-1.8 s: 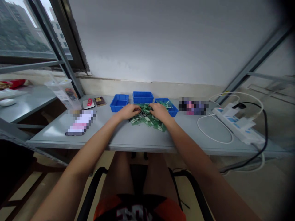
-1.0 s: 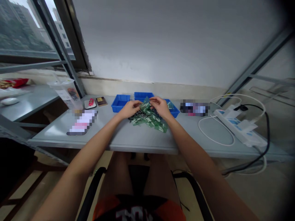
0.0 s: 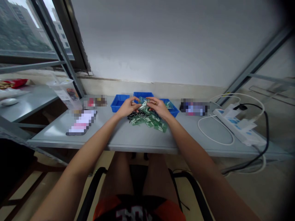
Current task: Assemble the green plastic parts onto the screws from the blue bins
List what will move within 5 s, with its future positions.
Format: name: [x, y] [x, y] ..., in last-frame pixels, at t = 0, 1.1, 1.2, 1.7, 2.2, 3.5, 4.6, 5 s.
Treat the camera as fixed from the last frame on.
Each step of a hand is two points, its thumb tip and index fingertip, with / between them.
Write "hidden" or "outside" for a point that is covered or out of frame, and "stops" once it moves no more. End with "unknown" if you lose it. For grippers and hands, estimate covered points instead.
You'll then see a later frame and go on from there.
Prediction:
left hand: [141, 105]/[140, 103] [144, 108]/[139, 113] [142, 106]/[138, 112] [143, 105]/[143, 108] [144, 105]/[139, 112] [143, 104]/[143, 108] stops
right hand: [147, 103]/[145, 98] [149, 102]/[145, 101] [147, 102]/[145, 99] [147, 103]/[146, 98] [147, 103]/[146, 98] [146, 104]/[146, 106] [148, 101]/[147, 104] [146, 103]/[146, 102]

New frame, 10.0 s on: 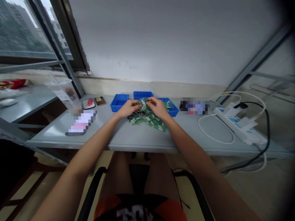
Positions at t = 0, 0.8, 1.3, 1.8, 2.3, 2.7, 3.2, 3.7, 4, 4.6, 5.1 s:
small green plastic bag: [143, 103] [143, 103] [143, 103] [143, 103] [143, 102] [142, 101] [142, 99] [162, 98] [161, 102] [163, 102] [164, 103]
left hand: [142, 106]/[141, 108] [143, 106]/[142, 108] [143, 106]/[142, 108] [143, 106]/[142, 108] [141, 104]/[139, 108] [138, 99]/[141, 100] [140, 102]/[139, 93] [141, 112]/[143, 112] [141, 113]/[142, 112] [139, 113]/[140, 114] [138, 114]/[139, 115]
right hand: [147, 103]/[145, 102] [146, 103]/[146, 102] [147, 103]/[145, 102] [146, 103]/[146, 102] [147, 102]/[146, 101] [149, 99]/[145, 100] [145, 105]/[144, 103] [163, 100]/[162, 99] [161, 102]/[163, 103] [157, 98]/[156, 99] [148, 106]/[146, 107]

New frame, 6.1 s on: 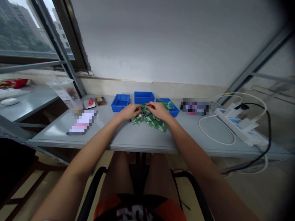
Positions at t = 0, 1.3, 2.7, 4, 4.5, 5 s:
left hand: [141, 111]/[140, 113] [142, 105]/[142, 101] [142, 105]/[139, 104] stops

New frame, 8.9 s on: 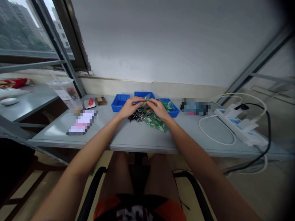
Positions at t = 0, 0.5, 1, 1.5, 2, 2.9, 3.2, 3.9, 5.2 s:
small green plastic bag: [147, 99] [144, 100] [147, 98] [146, 100] [154, 96] [165, 104] stops
left hand: [143, 103]/[146, 102] [143, 103]/[142, 104] [144, 103]/[146, 101] [142, 104]/[141, 103] [141, 107]/[143, 105] [140, 112]/[143, 112] [140, 112]/[143, 113] [141, 111]/[143, 110] [142, 106]/[142, 106]
right hand: [146, 103]/[144, 103] [146, 103]/[146, 103] [146, 103]/[145, 102] [147, 104]/[147, 103] [157, 98]/[156, 98] [147, 107]/[145, 107] [145, 114]/[143, 112] [150, 106]/[147, 106] [146, 106]/[146, 106]

